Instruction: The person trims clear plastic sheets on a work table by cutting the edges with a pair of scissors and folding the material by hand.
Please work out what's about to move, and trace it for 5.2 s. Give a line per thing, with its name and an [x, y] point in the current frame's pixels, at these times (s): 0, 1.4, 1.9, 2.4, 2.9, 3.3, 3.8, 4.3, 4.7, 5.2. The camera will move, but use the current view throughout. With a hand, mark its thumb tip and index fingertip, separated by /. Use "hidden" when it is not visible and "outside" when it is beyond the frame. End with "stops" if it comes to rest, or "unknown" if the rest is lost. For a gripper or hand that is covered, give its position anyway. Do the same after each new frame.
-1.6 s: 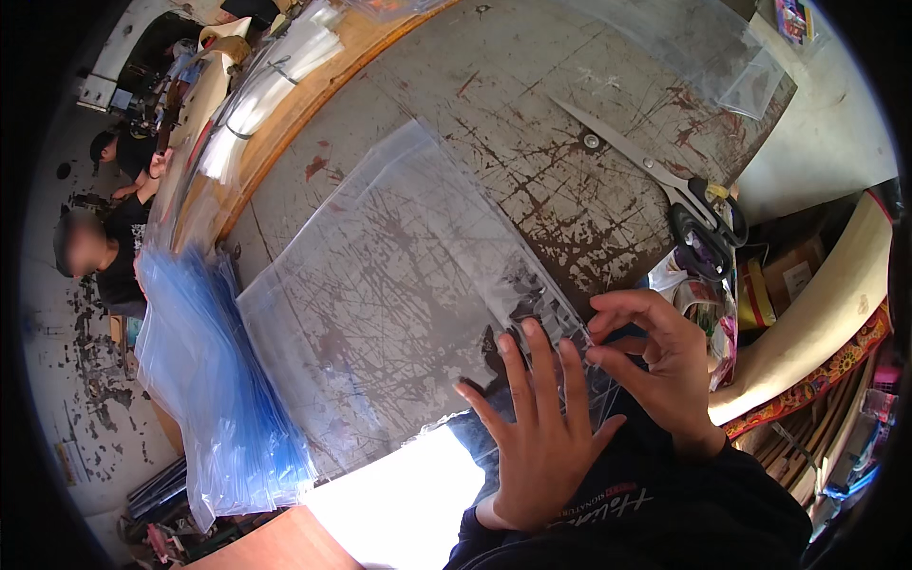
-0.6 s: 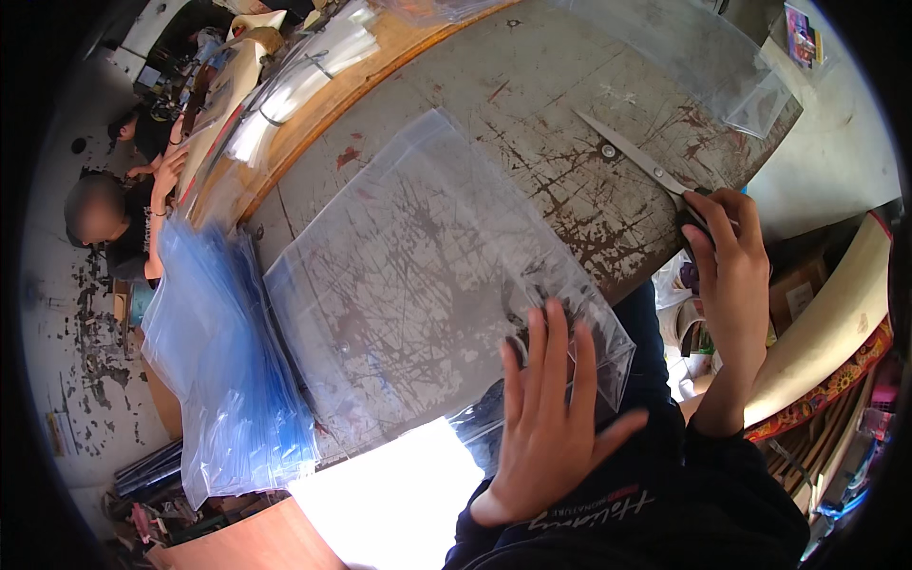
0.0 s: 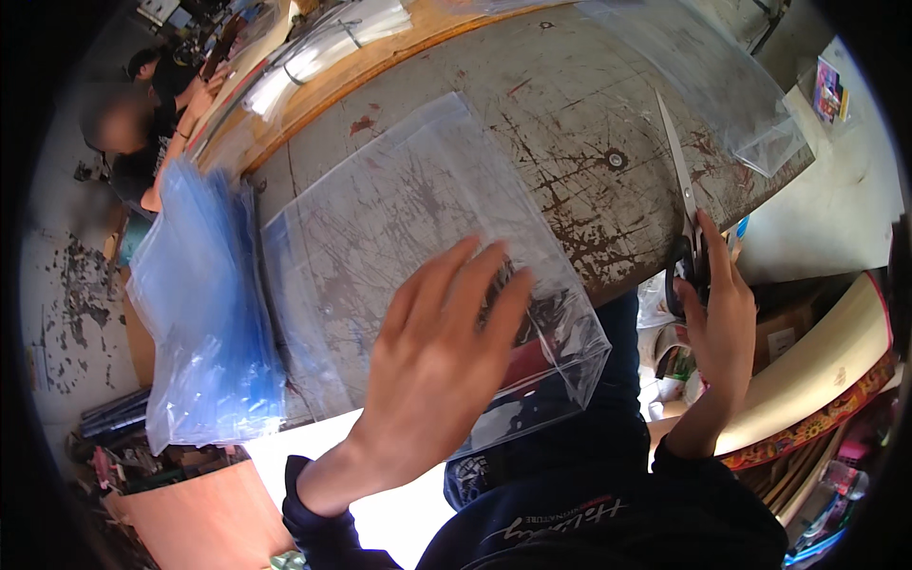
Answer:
black-handled scissors: [688, 217] [677, 333] [680, 326] [682, 327] [691, 321] [683, 326] [681, 331] stops
clear plastic bag: [416, 278] [452, 273] [459, 256] [460, 260] [456, 260] stops
left hand: [491, 324]/[504, 265] [583, 223]/[578, 212] [575, 227]/[584, 217] [578, 211]/[588, 207] [577, 207]/[577, 200] [602, 220]/[598, 217] [605, 219]/[600, 217] [611, 218]/[602, 216] [610, 212]/[600, 217] [614, 207]/[606, 212]
right hand: [684, 284]/[705, 216] [674, 384]/[698, 345] [674, 382]/[701, 339] [678, 383]/[703, 339] [687, 375]/[710, 334] [682, 378]/[706, 337] [682, 377]/[705, 342] [659, 391]/[689, 354] [661, 404]/[684, 364] [656, 387]/[682, 354]

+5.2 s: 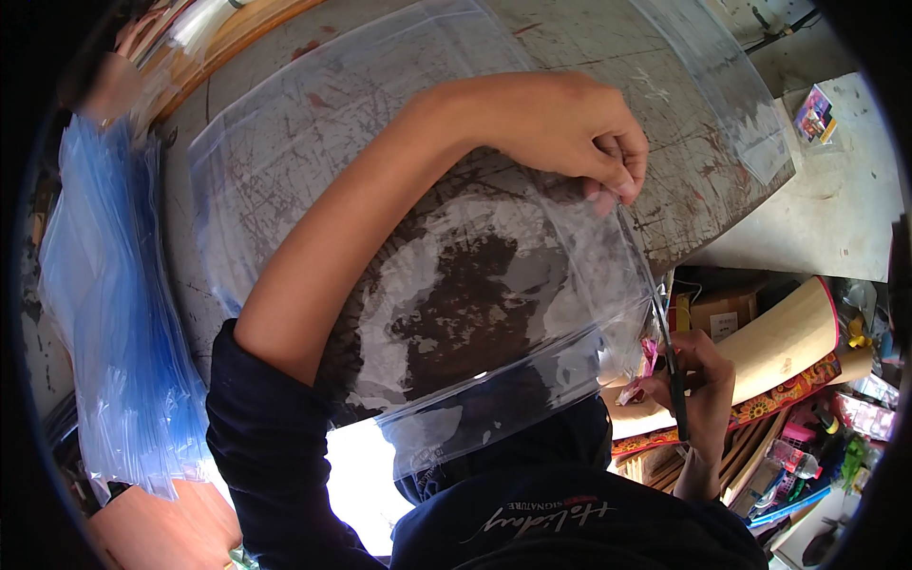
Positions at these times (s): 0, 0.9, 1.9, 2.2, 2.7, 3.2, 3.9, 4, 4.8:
black-handled scissors: [663, 328] [666, 325] [660, 313] [667, 312] [669, 305] [668, 300] [673, 295] [672, 293] [675, 280]
left hand: [634, 192]/[616, 194] [631, 183]/[623, 187] [599, 170]/[592, 160] [606, 159]/[601, 151] [606, 154]/[592, 149] [614, 154]/[598, 150] [592, 127]/[591, 119] [592, 124]/[590, 117] [594, 109]/[588, 105]
right hand: [638, 382]/[664, 348] [648, 393]/[661, 353] [633, 384]/[651, 339] [647, 389]/[660, 344] [647, 371]/[661, 329] [641, 360]/[657, 323] [654, 367]/[663, 322] [653, 357]/[663, 315] [655, 348]/[662, 308]

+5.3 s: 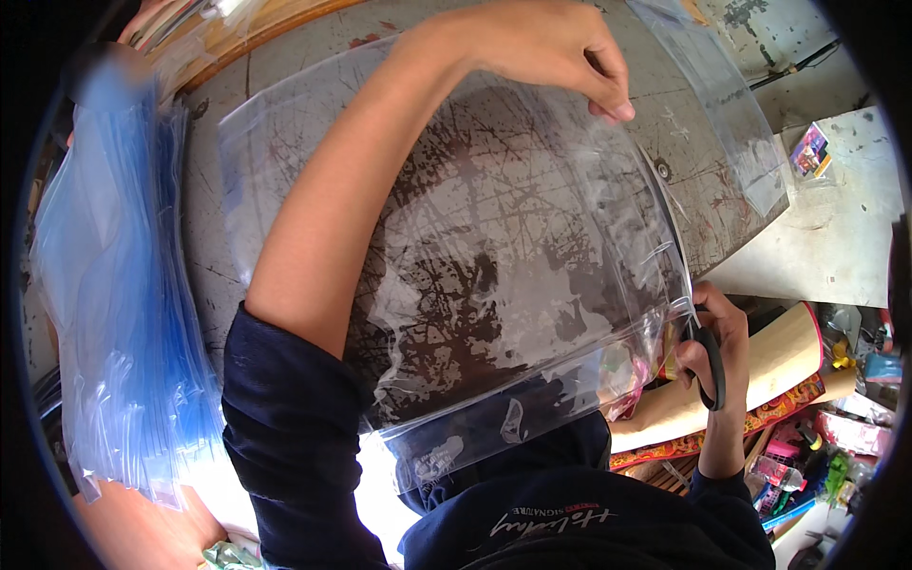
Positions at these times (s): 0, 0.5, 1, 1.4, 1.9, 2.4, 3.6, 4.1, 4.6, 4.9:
black-handled scissors: [688, 288] [686, 278] [677, 278] [711, 241] [690, 193] [690, 193] [723, 290] [687, 303] [688, 293] [688, 283]
clear plastic bag: [459, 245] [456, 248] [449, 248] [446, 245] [438, 219] [468, 215] [459, 230] [457, 244] [461, 239] [457, 236]
thin clear plastic strip: hidden hidden hidden [635, 189] [647, 132] hidden hidden hidden hidden hidden
left hand: [626, 116]/[609, 114] [638, 119]/[610, 119] [586, 105]/[588, 91] [612, 152]/[603, 144] [604, 124]/[598, 116] outside [601, 145]/[601, 134] [622, 137]/[618, 130] [654, 122]/[649, 121] [657, 114]/[653, 111]
right hand: [677, 348]/[673, 311] [672, 336]/[677, 304] [674, 340]/[675, 302] [699, 257]/[721, 228] [623, 230]/[637, 208] [627, 277]/[635, 252] [706, 340]/[700, 292] [664, 355]/[674, 316] [657, 355]/[672, 306] [655, 345]/[675, 295]

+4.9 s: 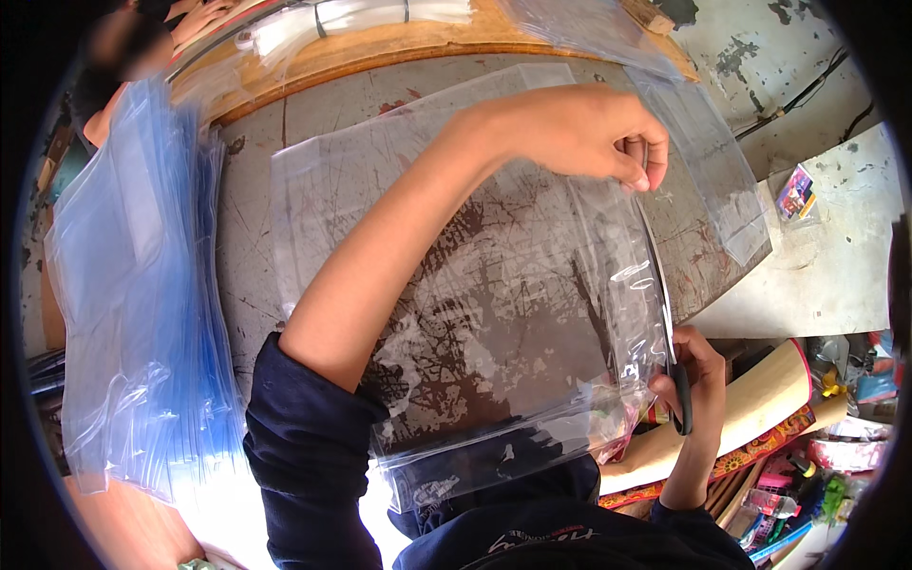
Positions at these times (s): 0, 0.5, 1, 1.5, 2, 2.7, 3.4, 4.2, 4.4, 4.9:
black-handled scissors: [668, 331] [667, 328] [664, 335] [686, 339] [681, 334] [685, 336] [674, 341] [678, 364] [675, 372] [677, 345]
clear plastic bag: [467, 291] [466, 291] [469, 291] [486, 294] [486, 293] [483, 293] [487, 289] [482, 287] [483, 295] [521, 308]
left hand: [641, 187]/[639, 184] [640, 183]/[634, 178] [639, 186]/[631, 179] [649, 179]/[621, 166] [651, 177]/[622, 167] [646, 175]/[618, 167] [645, 170]/[616, 169] [545, 236]/[583, 211] [543, 230]/[597, 216] [589, 301]/[627, 300]
right hand: [638, 386]/[657, 342] [636, 380]/[654, 342] [640, 386]/[652, 351] [676, 412]/[661, 356] [664, 406]/[662, 353] [669, 403]/[665, 353] [645, 402]/[656, 352] [666, 415]/[667, 384] [659, 421]/[661, 392] [624, 392]/[658, 350]

